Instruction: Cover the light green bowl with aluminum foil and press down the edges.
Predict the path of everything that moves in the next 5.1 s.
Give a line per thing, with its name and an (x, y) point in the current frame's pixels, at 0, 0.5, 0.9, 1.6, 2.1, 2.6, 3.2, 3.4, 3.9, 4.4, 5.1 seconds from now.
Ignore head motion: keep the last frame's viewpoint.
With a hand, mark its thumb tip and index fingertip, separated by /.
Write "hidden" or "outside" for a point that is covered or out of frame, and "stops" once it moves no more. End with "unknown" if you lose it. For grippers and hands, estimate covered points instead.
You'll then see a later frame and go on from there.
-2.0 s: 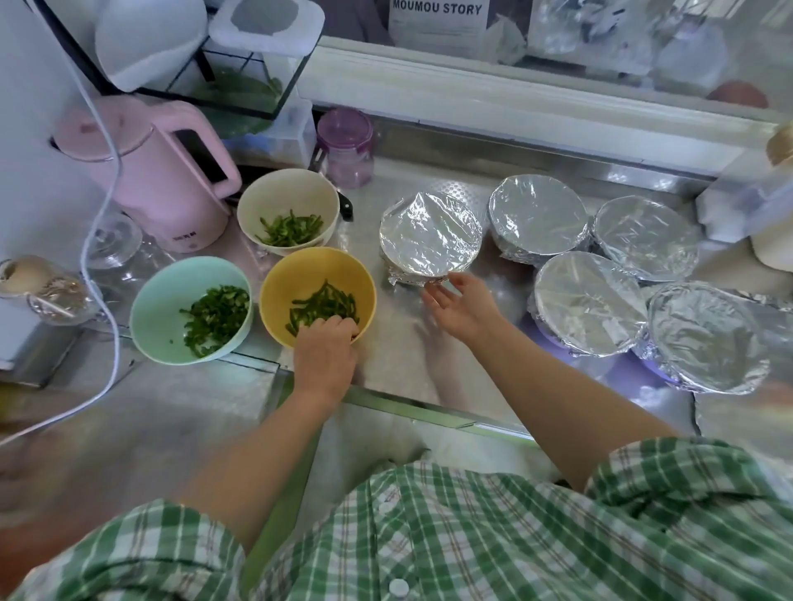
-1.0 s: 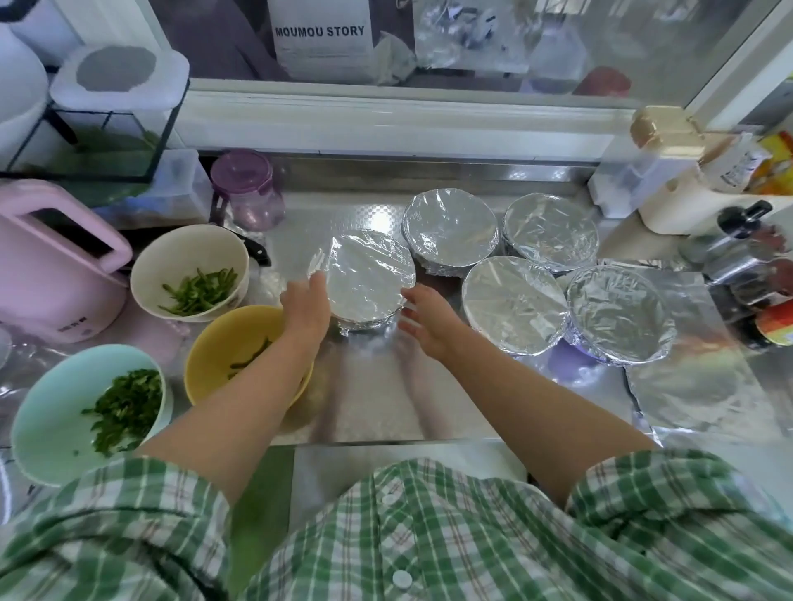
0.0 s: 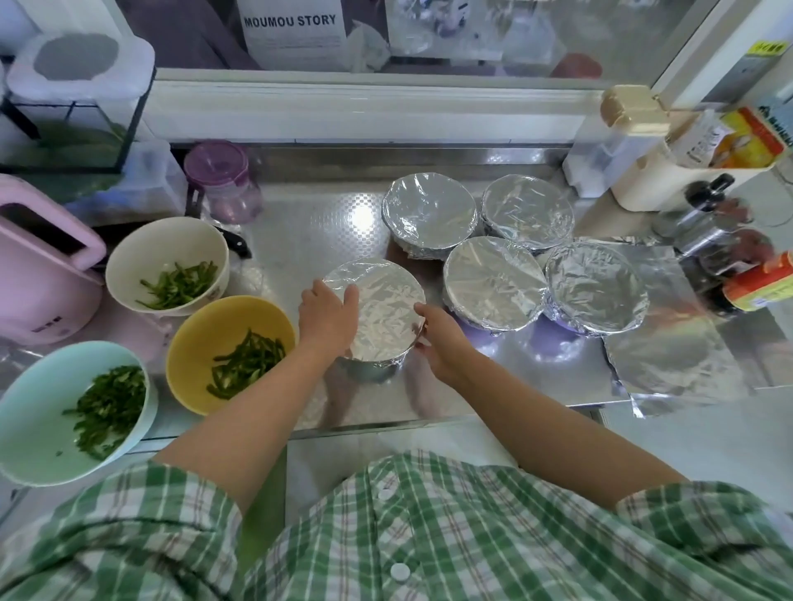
foil-covered light green bowl: (374, 310) (382, 319) (381, 320) (380, 322) (381, 319) (378, 317) (370, 319) (371, 306) (372, 298) stops
left hand: (351, 285)/(319, 287) (357, 304)/(322, 297) (357, 302)/(323, 300) (349, 295)/(317, 295) (347, 300)/(324, 301) (333, 317)/(336, 338) (325, 329)/(336, 326) (322, 308)/(339, 308) (331, 320)/(340, 313) (346, 331)/(360, 342) (337, 334)/(343, 324)
right hand: (414, 312)/(405, 310) (434, 355)/(431, 353) (426, 354)/(431, 353) (436, 357)/(433, 356) (419, 337)/(422, 350) (429, 324)/(421, 315) (420, 331)/(406, 324) (415, 327)/(405, 323) (408, 318)/(397, 325) (414, 328)/(416, 317) (407, 316)/(420, 299)

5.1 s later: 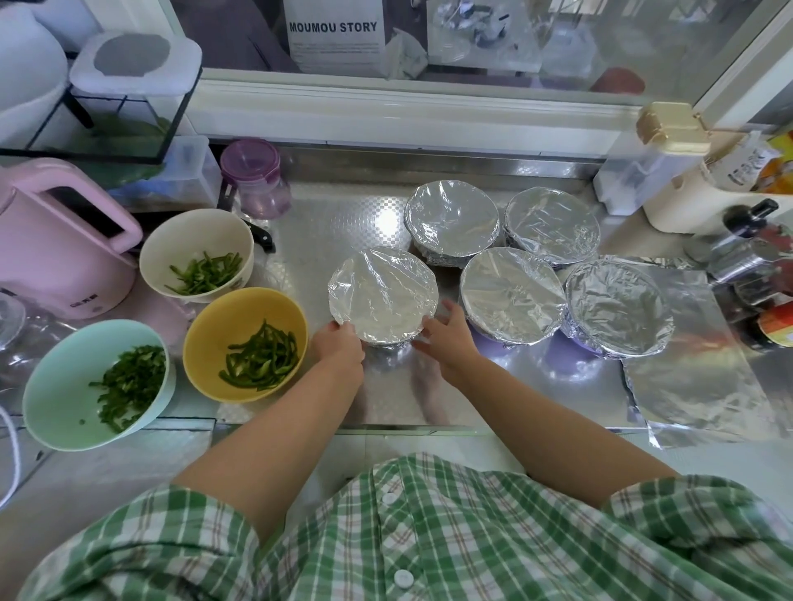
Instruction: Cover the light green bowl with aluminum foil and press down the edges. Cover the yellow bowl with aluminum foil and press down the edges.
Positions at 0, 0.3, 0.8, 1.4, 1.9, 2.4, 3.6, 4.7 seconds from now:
foil-covered light green bowl: (383, 296) (386, 290) (388, 285) (370, 257) (356, 229) stops
yellow bowl of green peppers: (244, 344) (244, 344) (244, 344) (244, 344) (250, 331) (322, 332) (355, 343) (355, 343)
aluminum foil sheet: (698, 362) (698, 362) (698, 362) (698, 362) (698, 362) (698, 362) (698, 362) (714, 342)
left hand: (349, 332)/(356, 323) (353, 323)/(349, 309) (353, 317)/(351, 299) (311, 284)/(287, 274) (312, 333)/(305, 319) (342, 387)/(358, 370) (601, 417)/(613, 420) (670, 414)/(673, 398)
right hand: (420, 320)/(435, 305) (414, 327)/(423, 314) (411, 326)/(401, 318) (379, 290)/(375, 288) (361, 298)/(352, 303) (369, 335)/(365, 337) (666, 436)/(651, 427) (732, 415)/(746, 417)

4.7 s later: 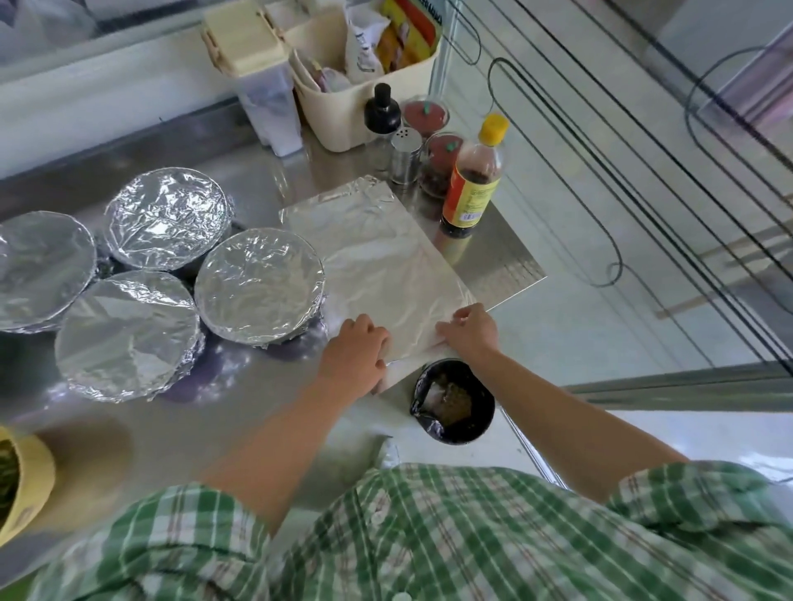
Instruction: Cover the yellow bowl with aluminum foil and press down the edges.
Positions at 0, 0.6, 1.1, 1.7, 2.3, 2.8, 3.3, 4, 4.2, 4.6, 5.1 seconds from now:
aluminum foil sheet: (378, 270) (388, 259) (416, 315) (128, 387) outside outside outside outside outside outside outside
left hand: (379, 357)/(384, 335) (367, 289)/(355, 317) (392, 320)/(383, 332) (40, 406)/(51, 418) outside outside outside outside outside outside outside
right hand: (439, 323)/(457, 315) (463, 288)/(467, 291) (487, 343)/(477, 343) (203, 394)/(205, 401) (7, 504)/outside (21, 443)/(41, 454) (15, 512)/(26, 514) outside outside outside (4, 597)/(1, 442)

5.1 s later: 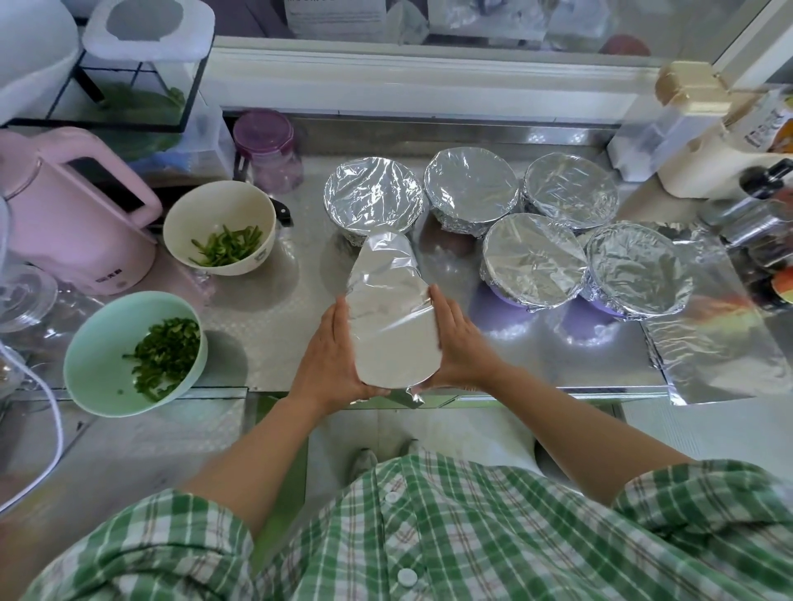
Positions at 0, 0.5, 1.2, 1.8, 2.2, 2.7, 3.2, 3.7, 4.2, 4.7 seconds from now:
left hand: (394, 395)/(340, 297) (367, 399)/(313, 299) (407, 390)/(336, 301) (393, 390)/(330, 295) (383, 383)/(337, 289) (371, 373)/(343, 307) (368, 370)/(331, 294) (375, 373)/(324, 294) (430, 382)/(356, 290) (415, 376)/(341, 305)
right hand: (409, 393)/(437, 288) (415, 369)/(458, 287) (411, 385)/(393, 277) (401, 390)/(405, 280) (398, 384)/(419, 283) (402, 386)/(441, 278) (395, 371)/(450, 281) (408, 348)/(451, 294) (411, 309)/(415, 276) (421, 297)/(420, 274)

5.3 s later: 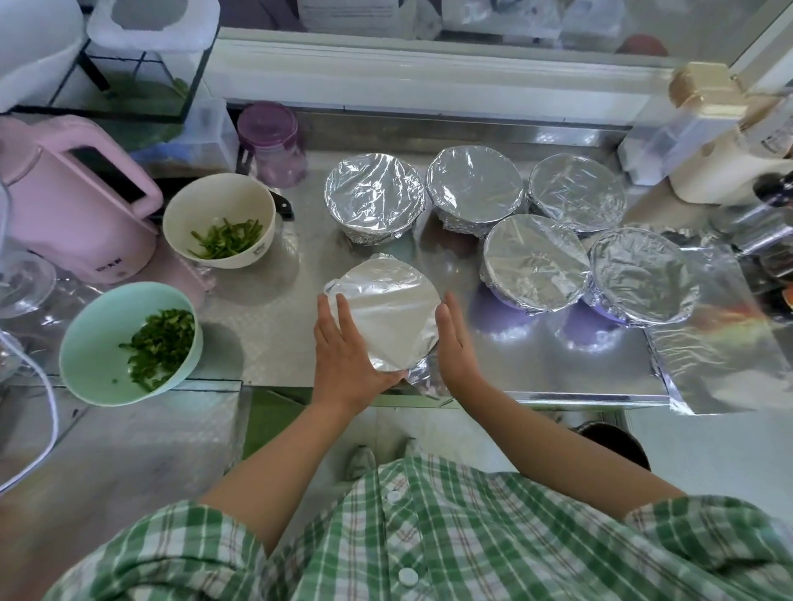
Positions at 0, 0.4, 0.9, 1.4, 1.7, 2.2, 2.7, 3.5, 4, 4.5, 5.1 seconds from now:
aluminum foil sheet: (387, 315) (387, 317) (389, 314) (390, 314) (388, 321) (384, 321) (376, 322) (373, 327) (370, 322) (375, 325) (376, 326)
left hand: (412, 371)/(338, 297) (411, 370)/(337, 296) (416, 367)/(338, 297) (420, 365)/(338, 300) (389, 381)/(340, 289) (408, 375)/(341, 290) (356, 360)/(327, 296) (373, 387)/(348, 288) (408, 366)/(332, 284) (401, 377)/(347, 283) (400, 384)/(352, 282)
right hand: (442, 306)/(440, 291) (473, 301)/(464, 295) (458, 313)/(457, 305) (457, 309)/(429, 304) (464, 317)/(438, 335) (438, 297)/(432, 284) (449, 293)/(436, 279) (441, 306)/(421, 311) (413, 285)/(398, 284) (417, 269)/(394, 280) (422, 275)/(402, 292)

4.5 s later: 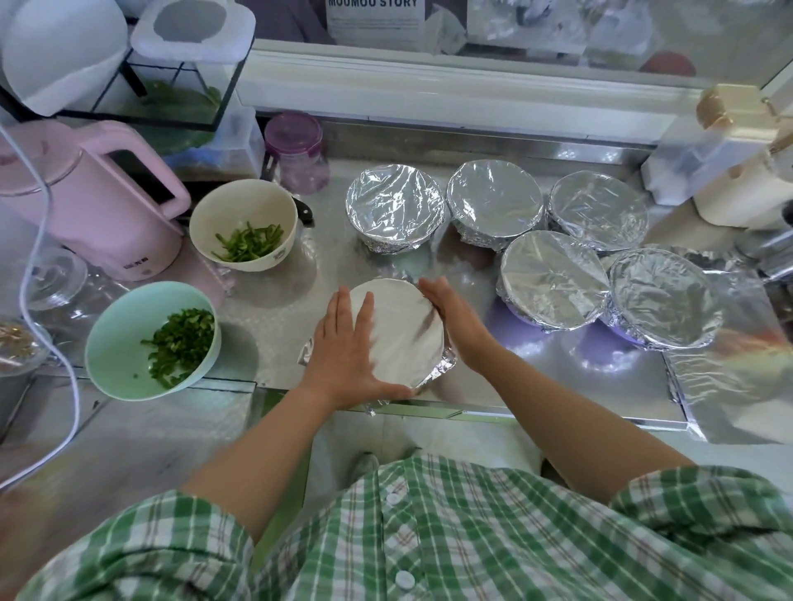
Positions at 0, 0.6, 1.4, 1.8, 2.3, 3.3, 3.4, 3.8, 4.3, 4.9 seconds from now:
left hand: (414, 388)/(364, 291) (412, 395)/(369, 291) (418, 394)/(363, 297) (426, 389)/(394, 291) (425, 387)/(390, 295) (405, 390)/(370, 296) (405, 388)/(369, 297) (407, 396)/(370, 295) (409, 393)/(365, 295) (420, 385)/(356, 297)
right hand: (434, 281)/(411, 290) (439, 286)/(417, 303) (447, 347)/(446, 327) (446, 348)/(439, 316) (437, 351)/(442, 343) (439, 346)/(441, 345) (441, 351)/(438, 344) (438, 357)/(440, 342) (437, 348)/(439, 342) (428, 364)/(437, 359)

